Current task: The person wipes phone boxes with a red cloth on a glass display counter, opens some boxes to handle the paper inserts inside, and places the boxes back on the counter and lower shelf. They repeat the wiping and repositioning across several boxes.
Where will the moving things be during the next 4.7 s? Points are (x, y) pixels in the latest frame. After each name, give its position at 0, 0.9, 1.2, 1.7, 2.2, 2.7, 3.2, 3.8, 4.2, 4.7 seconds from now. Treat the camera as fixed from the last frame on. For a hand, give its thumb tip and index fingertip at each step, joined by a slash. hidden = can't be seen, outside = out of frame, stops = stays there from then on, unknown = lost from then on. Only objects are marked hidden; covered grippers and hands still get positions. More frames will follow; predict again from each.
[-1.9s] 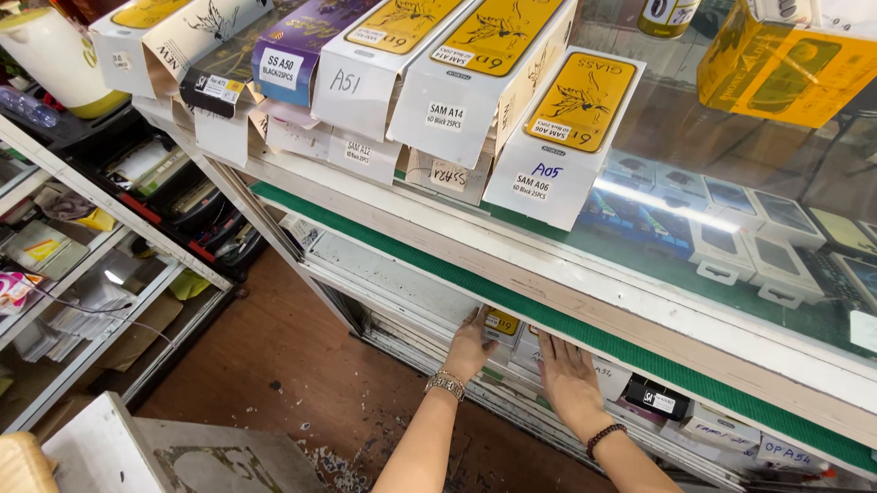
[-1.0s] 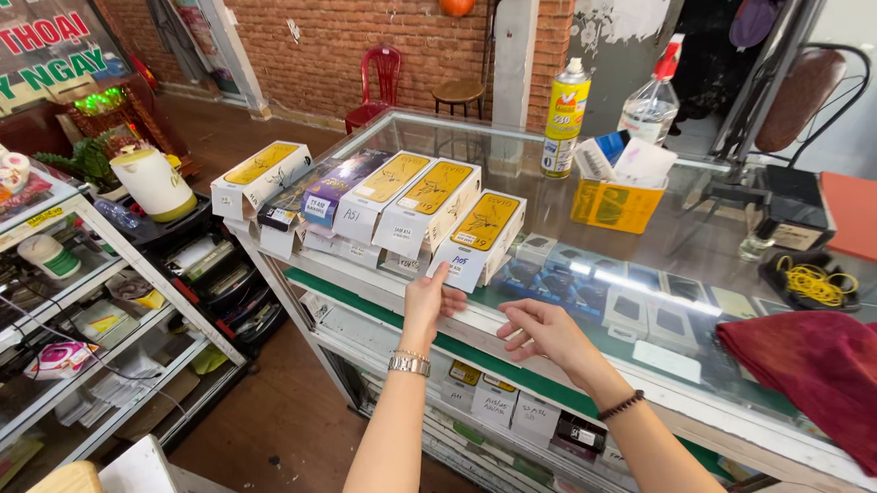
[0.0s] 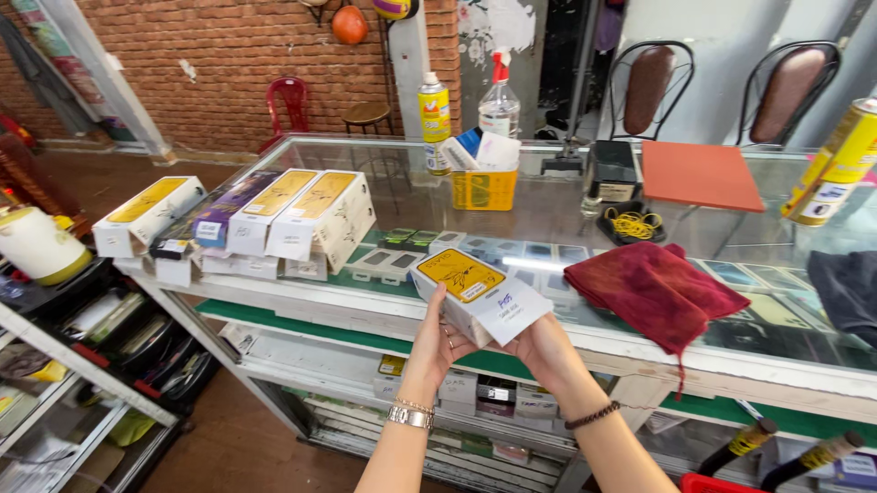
white and yellow box marked A05: (477, 293) (472, 218) (363, 234) (453, 260) (510, 264) (557, 359) (557, 328) (539, 347) (535, 327) (504, 333)
red cloth: (654, 290) (654, 290) (654, 290) (674, 292) (544, 282) (618, 311) (653, 340) (611, 319) (633, 304) (564, 291)
stack of beige paper inserts: hidden hidden (540, 275) (517, 255) stops
left hand: (438, 289)/(465, 303) (479, 238)/(444, 214) (357, 248)/(355, 250) (416, 257)/(443, 250) (507, 277)/(485, 254) (552, 333)/(540, 294) (517, 339)/(505, 314) (553, 379)/(521, 331) (504, 347)/(489, 326) (468, 355)/(484, 340)
right hand: (522, 296)/(498, 291) (549, 283)/(530, 270) (549, 272)/(549, 260) (574, 262)/(604, 233) (556, 326)/(565, 292) (610, 295)/(611, 262) (650, 321)/(665, 300) (552, 319)/(553, 290) (641, 269)/(644, 263) (565, 261)/(560, 246)

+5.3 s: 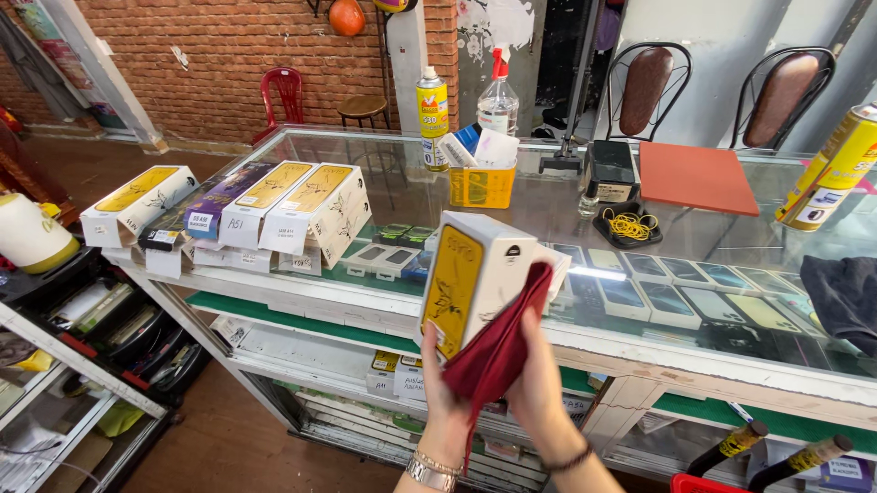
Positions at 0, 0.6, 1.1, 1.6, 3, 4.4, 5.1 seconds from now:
white and yellow box marked A05: (477, 283) (420, 299) (421, 282) (428, 268) (428, 268) (439, 248) (401, 258)
red cloth: (499, 345) (455, 311) (654, 295) (659, 302) stops
stack of beige paper inserts: (552, 267) (552, 267) (552, 267) (499, 249) (543, 263) stops
bundle of beige paper inserts: hidden hidden hidden hidden (526, 232) (476, 295) hidden
left hand: (429, 327)/(470, 314) (410, 339)/(399, 330) (404, 306)/(406, 305) (458, 317)/(433, 280) (507, 255)/(487, 204) (459, 245)/(455, 246) (464, 284)/(452, 279)
right hand: (536, 311)/(512, 294) (430, 311)/(427, 270) (638, 255)/(649, 233) (499, 289)/(519, 219) (533, 244)/(531, 222) (482, 315)/(499, 276) (507, 293)/(522, 226)

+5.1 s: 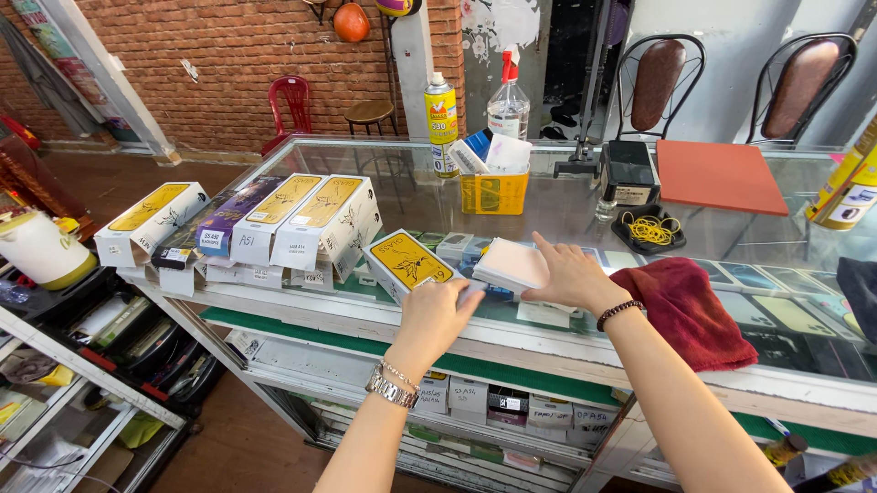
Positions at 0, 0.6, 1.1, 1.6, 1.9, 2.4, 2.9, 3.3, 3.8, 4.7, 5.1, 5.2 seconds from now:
white and yellow box marked A05: (414, 270) (411, 277) (411, 277) (411, 277) (411, 277) (411, 277) (411, 277) (410, 271) (446, 272) (453, 271) (433, 276) (433, 276)
bundle of beige paper inserts: hidden (520, 238) (541, 240) (548, 240) (537, 246) (532, 244) (505, 260) (527, 336) (488, 354) (480, 298) hidden hidden
left hand: (479, 294)/(467, 289) (487, 257)/(470, 256) (540, 241)/(528, 209) (559, 235)/(537, 209) (556, 237)/(545, 225) (527, 219)/(525, 218) (495, 227)/(490, 218) (444, 299)/(452, 275) (475, 281)/(467, 274) (469, 276)/(469, 272) (498, 284)/(490, 270) (534, 274)/(525, 260)
right hand: (523, 301)/(537, 231) (525, 268)/(553, 209) (569, 239)/(576, 202) (596, 200)/(579, 184) (593, 226)/(572, 213) (572, 244)/(548, 235) (523, 284)/(518, 263) (539, 348)/(541, 322) (498, 361)/(502, 321) (506, 342)/(515, 301) (536, 261)/(550, 240) (523, 268)/(543, 244)

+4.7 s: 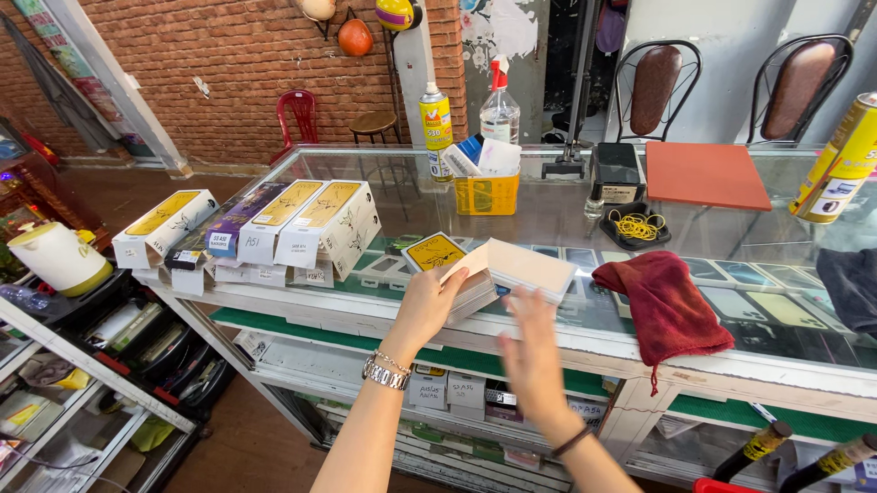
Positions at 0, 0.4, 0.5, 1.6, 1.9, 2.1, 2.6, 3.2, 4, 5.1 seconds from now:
white and yellow box marked A05: (445, 267) (427, 272) (427, 272) (427, 272) (427, 272) (427, 271) (421, 268) (447, 267) (467, 270) (489, 289)
stack of beige paper inserts: (532, 270) (521, 269) (517, 269) (543, 246) (571, 276) (572, 316) (522, 366) (472, 348) (500, 324) hidden
left hand: (463, 273)/(464, 270) (491, 280)/(484, 268) (525, 271)/(518, 258) (543, 269)/(518, 239) (524, 301)/(504, 249) (483, 342)/(482, 273) (454, 284)/(460, 267) (472, 273)/(476, 264) (489, 287)/(494, 276) (512, 337)/(484, 286)
right hand: (499, 336)/(507, 297) (529, 260)/(543, 240) (517, 267)/(537, 244) (553, 283)/(554, 259) (583, 286)/(581, 274) (587, 312)/(580, 305) (534, 359)/(530, 336) (478, 345)/(517, 307) (545, 314)/(561, 293) (519, 299)/(515, 285)

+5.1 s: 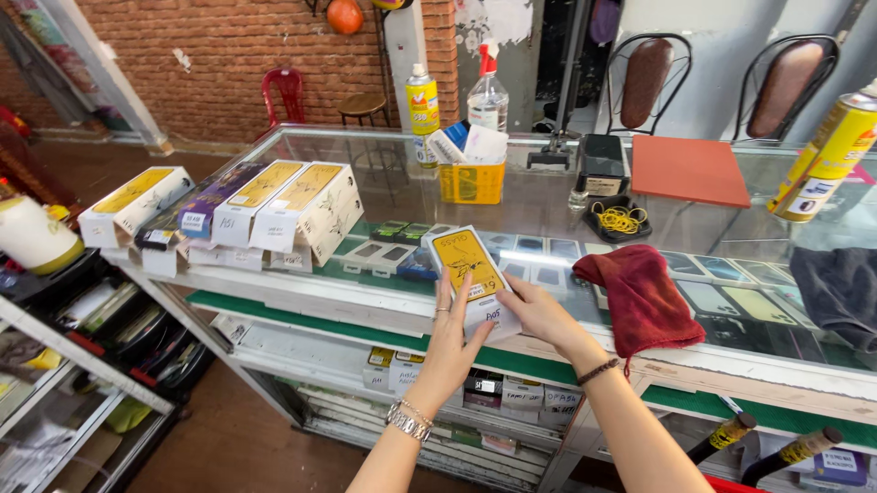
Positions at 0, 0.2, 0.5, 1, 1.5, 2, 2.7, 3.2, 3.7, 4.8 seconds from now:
white and yellow box marked A05: (470, 278) (455, 280) (404, 308) (315, 374) (369, 370) (389, 361) hidden hidden hidden hidden
white and yellow box marked SAM A14: (306, 204) (306, 204) (306, 204) (306, 204) (306, 204) (306, 204) (306, 204) (330, 206) (437, 256) (497, 285)
red cloth: (640, 296) (640, 296) (640, 296) (640, 296) (640, 296) (640, 296) (640, 296) (640, 296) (640, 296) (472, 295)
left hand: (492, 326)/(466, 275) (470, 327)/(424, 278) (408, 359)/(374, 305) (323, 431)/(289, 384) (367, 395)/(353, 355) (395, 365)/(394, 342) (282, 250)/(277, 251) (364, 253)/(311, 229) (431, 293)/(414, 275) (467, 316)/(448, 284)
right hand: (501, 289)/(498, 274) (482, 305)/(484, 284) (434, 316)/(437, 306) (343, 391)/(348, 361) (381, 384)/(393, 362) (381, 401)/(396, 379) (366, 255)/(360, 256) (364, 215)/(385, 212) (473, 274)/(483, 263) (454, 299)/(446, 272)

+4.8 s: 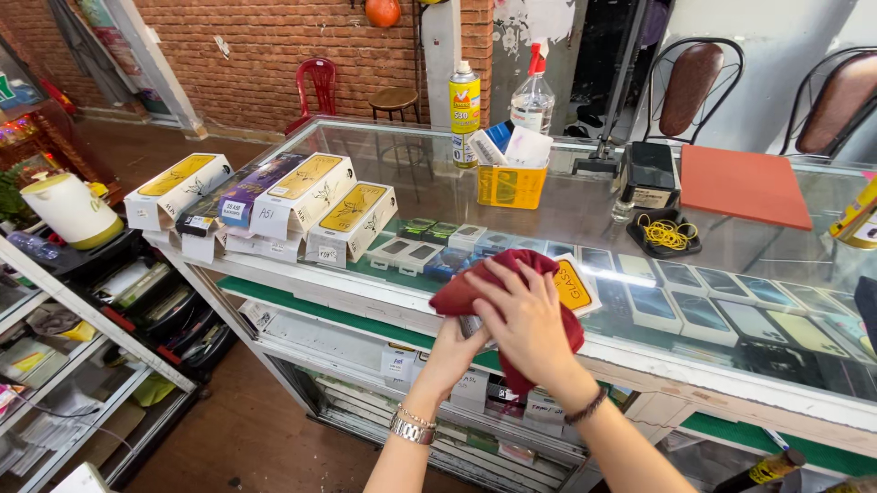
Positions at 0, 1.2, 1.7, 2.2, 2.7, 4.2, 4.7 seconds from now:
white and yellow box marked SAM A14: (534, 294) (559, 294) (533, 285) (490, 324) (489, 310) (478, 309) (521, 314)
red cloth: (510, 304) (605, 272) (546, 301) (532, 278) (535, 261) (510, 294) (591, 289)
left hand: (497, 323)/(478, 288) (540, 333)/(519, 278) (508, 293)/(498, 294) (464, 326)/(486, 321) (445, 317)/(466, 312) (493, 339)/(455, 284) (517, 334)/(449, 277)
right hand: (486, 305)/(480, 277) (587, 241)/(585, 243) (533, 308)/(536, 283) (508, 275)/(508, 257) (519, 247)/(518, 238) (480, 291)/(475, 269) (585, 271)/(583, 253)

